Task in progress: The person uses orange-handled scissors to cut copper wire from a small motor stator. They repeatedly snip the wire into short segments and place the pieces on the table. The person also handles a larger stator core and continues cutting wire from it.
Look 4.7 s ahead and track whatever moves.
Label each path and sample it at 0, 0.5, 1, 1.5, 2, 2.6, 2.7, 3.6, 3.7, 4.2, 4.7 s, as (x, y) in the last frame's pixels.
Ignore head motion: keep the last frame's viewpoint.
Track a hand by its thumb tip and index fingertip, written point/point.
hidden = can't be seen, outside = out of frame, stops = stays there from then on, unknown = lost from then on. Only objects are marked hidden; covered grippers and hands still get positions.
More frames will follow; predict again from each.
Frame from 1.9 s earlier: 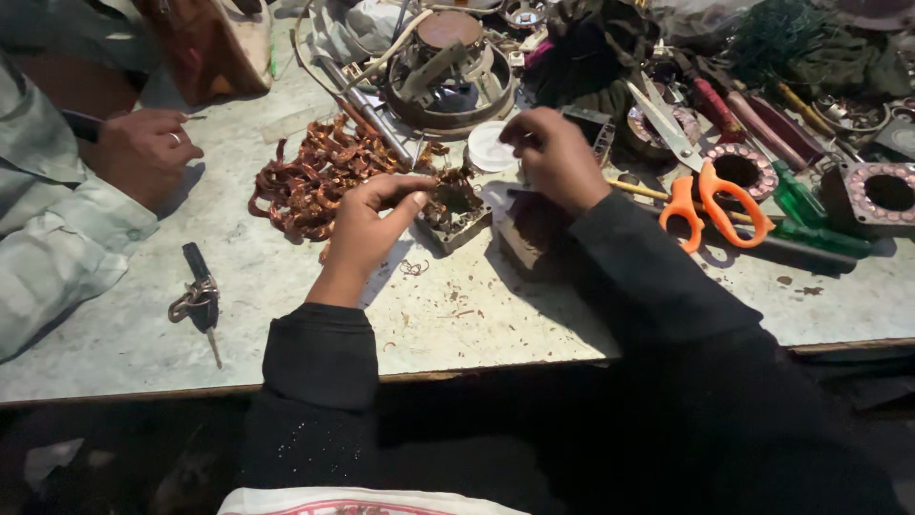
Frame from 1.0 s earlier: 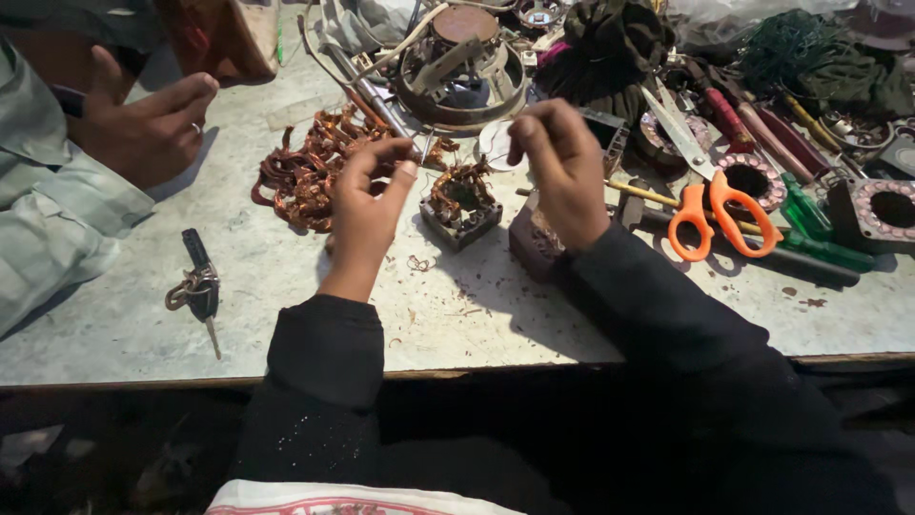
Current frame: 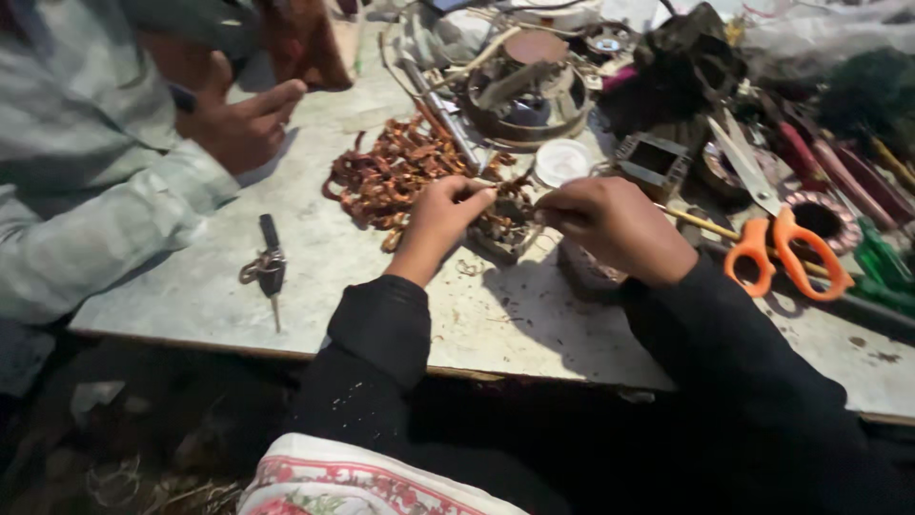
small square motor stator: (502, 233) (504, 237) (475, 214) (480, 240) (499, 228) (507, 234) (509, 235) (517, 229) (517, 232) (508, 220) (512, 218)
ring of copper winding wire: (506, 209) (505, 211) (475, 189) (478, 213) (499, 207) (513, 211) (513, 211) (521, 205) (518, 206) (504, 196) (506, 197)
left hand: (488, 193)/(484, 188) (497, 199)/(492, 194) (462, 180)/(454, 177) (463, 194)/(456, 197) (472, 197)/(477, 193) (480, 200)/(481, 200) (481, 202)/(480, 201) (496, 226)/(501, 181) (500, 221)/(506, 179) (485, 182)/(487, 184) (489, 186)/(491, 186)
right hand: (542, 223)/(542, 213) (518, 207)/(516, 226) (526, 303)/(525, 322) (548, 155)/(553, 161) (556, 179)/(568, 151) (529, 257)/(515, 176) (536, 255)/(525, 174) (530, 241)/(516, 172) (530, 238)/(516, 172) (527, 205)/(519, 184) (523, 206)/(511, 185)

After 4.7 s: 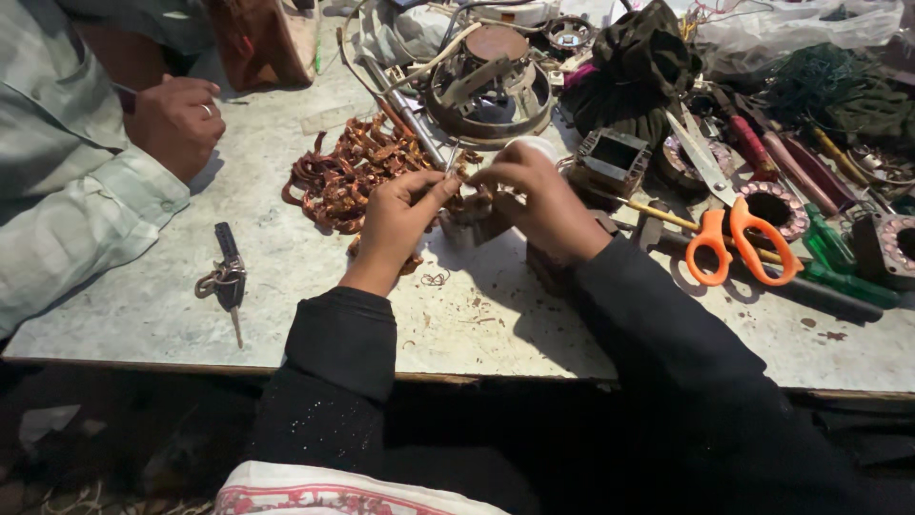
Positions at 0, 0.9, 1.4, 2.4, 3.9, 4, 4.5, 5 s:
orange-handled scissors: (726, 199) (726, 199) (726, 199) (726, 199) (458, 181) (450, 174) (459, 160) (511, 130)
small square motor stator: (476, 216) (469, 216) (474, 213) (472, 224) (432, 209) (432, 209) (432, 209) (444, 206)
ring of copper winding wire: (470, 195) (466, 195) (471, 193) (469, 203) (423, 189) (423, 189) (423, 189) (441, 187)
left hand: (453, 184)/(455, 183) (447, 182)/(457, 174) (441, 192)/(450, 177) (440, 181)/(449, 178) (406, 160)/(417, 166) (390, 151)/(401, 159) (396, 151)/(405, 138) (430, 198)/(433, 174)
right hand: (488, 203)/(475, 183) (492, 189)/(505, 166) (484, 210)/(490, 183) (541, 191)/(542, 157) (493, 201)/(497, 166) (497, 199)/(504, 173) (507, 217)/(508, 197) (510, 178)/(511, 175)

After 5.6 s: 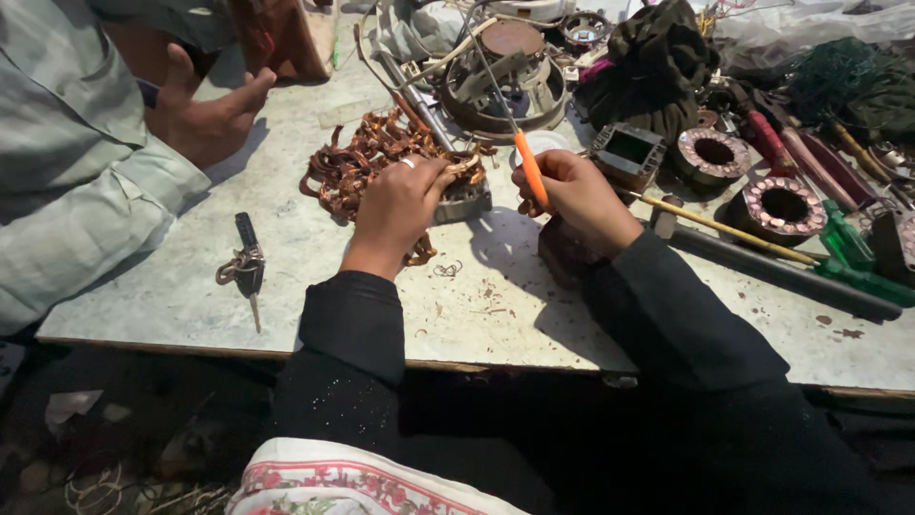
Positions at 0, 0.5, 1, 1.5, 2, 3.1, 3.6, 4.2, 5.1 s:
orange-handled scissors: (516, 132) (492, 135) (493, 142) (500, 150) (476, 162) (505, 134) (518, 123) (529, 164) (544, 107)
small square motor stator: (460, 193) (435, 174) (406, 178) (411, 185) (414, 184) (472, 214) (463, 202) (424, 181) (424, 178)
ring of copper winding wire: (456, 172) (416, 157) (384, 158) (389, 168) (395, 172) (468, 186) (459, 175) (416, 159) (411, 155)
left hand: (451, 176)/(444, 163) (405, 151)/(402, 149) (370, 142)/(385, 154) (364, 141)/(381, 144) (378, 160)/(383, 159) (477, 197)/(467, 174) (451, 166)/(445, 164) (405, 145)/(396, 148) (365, 134)/(367, 128)
right hand: (520, 177)/(514, 175) (533, 191)/(545, 175) (541, 192)/(546, 163) (546, 200)/(553, 156) (517, 217)/(526, 178) (511, 198)/(531, 178) (553, 177)/(563, 152) (572, 202)/(586, 182) (553, 156)/(573, 151)

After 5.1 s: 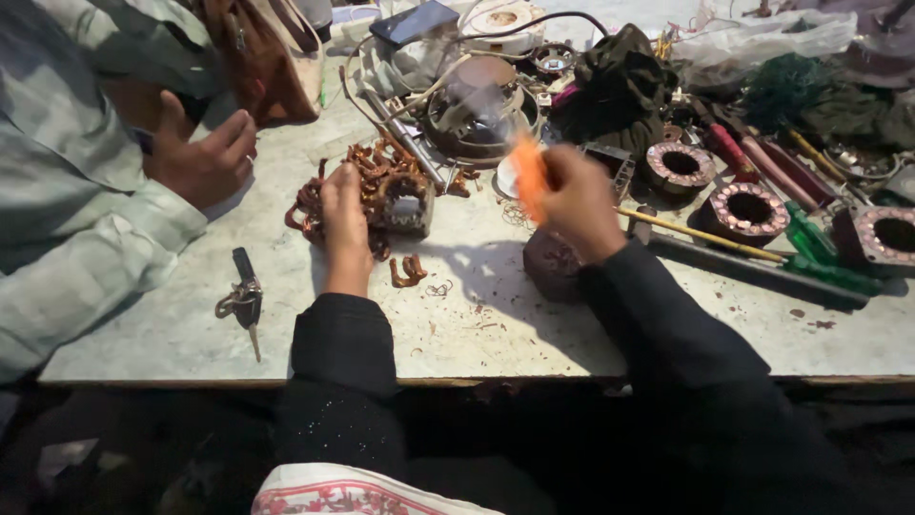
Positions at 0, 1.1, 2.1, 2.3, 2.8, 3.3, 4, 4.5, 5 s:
orange-handled scissors: (508, 136) (480, 171) (475, 169) (476, 170) (472, 173) (468, 176) (463, 176) (461, 172) (480, 163)
ring of copper winding wire: (390, 186) (392, 190) (387, 191) (389, 192) (406, 200) (412, 208) (418, 202) (409, 180) (402, 187)
left hand: (346, 169)/(348, 163) (391, 178)/(385, 172) (375, 174)/(378, 163) (383, 176)/(385, 164) (408, 196)/(415, 191) (417, 207)/(420, 192) (427, 206)/(423, 185) (408, 192)/(408, 170) (403, 193)/(403, 182)
right hand: (523, 178)/(540, 173) (523, 209)/(532, 182) (521, 208)/(528, 181) (517, 208)/(529, 184) (503, 212)/(514, 169) (499, 221)/(505, 169) (500, 229)/(505, 179) (472, 222)/(509, 219) (504, 208)/(523, 164)

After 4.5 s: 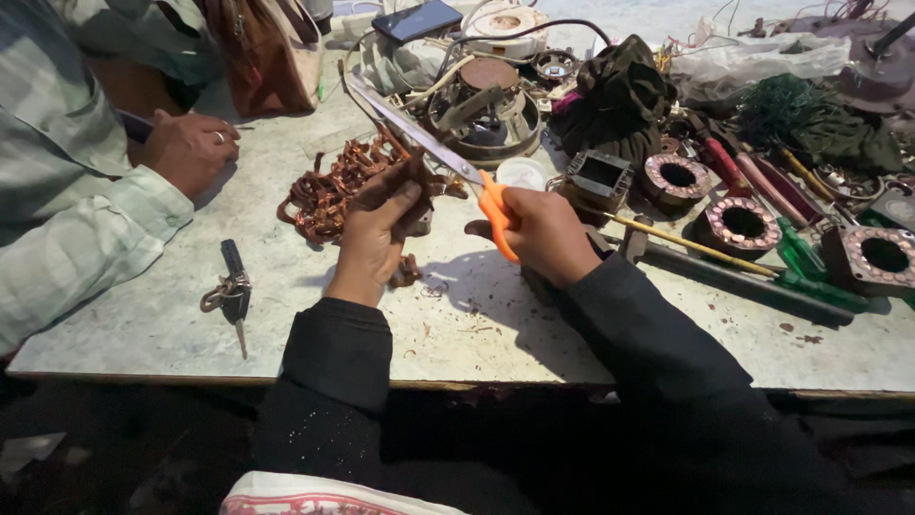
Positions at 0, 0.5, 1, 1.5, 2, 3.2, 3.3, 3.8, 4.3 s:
orange-handled scissors: (469, 172) (488, 164) (481, 168) (497, 146) (462, 187) (467, 183) (466, 182) (462, 212) (477, 178)
ring of copper winding wire: (416, 176) (408, 183) (414, 187) (404, 168) (357, 164) (359, 161) (357, 157) stops
left hand: (414, 188)/(415, 166) (409, 189)/(410, 178) (415, 196)/(416, 181) (411, 180)/(405, 162) (372, 181)/(354, 168) (375, 171)/(365, 159) (370, 168)/(361, 156) (354, 168)/(351, 151) (351, 166)/(348, 164)
right hand: (477, 222)/(514, 222) (510, 210)/(532, 167) (515, 219)/(523, 172) (498, 200)/(528, 188) (504, 231)/(517, 215) (503, 220)/(520, 219) (505, 226)/(516, 222) (475, 260)/(491, 253) (484, 226)/(523, 206)

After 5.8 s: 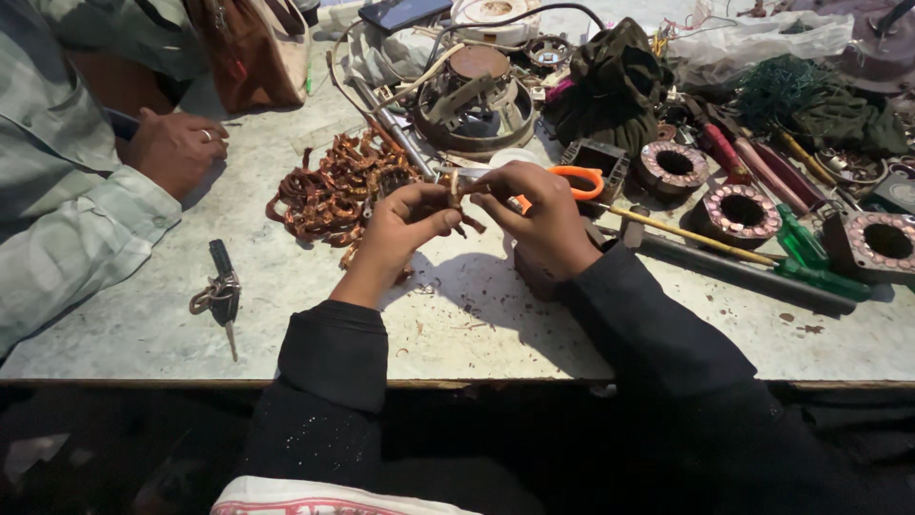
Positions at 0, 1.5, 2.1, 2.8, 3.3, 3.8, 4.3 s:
ring of copper winding wire: (452, 202) (462, 219) (444, 196) (412, 184) (456, 205) stops
left hand: (454, 215)/(457, 196) (455, 222)/(468, 210) (443, 199)/(437, 183) (423, 189)/(416, 174) (452, 209)/(457, 194) (460, 212)/(449, 196) (440, 192)/(442, 184)
right hand: (476, 203)/(484, 183) (467, 218)/(487, 213) (458, 220)/(467, 219) (493, 200)/(494, 172) (479, 201)/(469, 189) (470, 221)/(467, 202) (469, 206)/(462, 190)

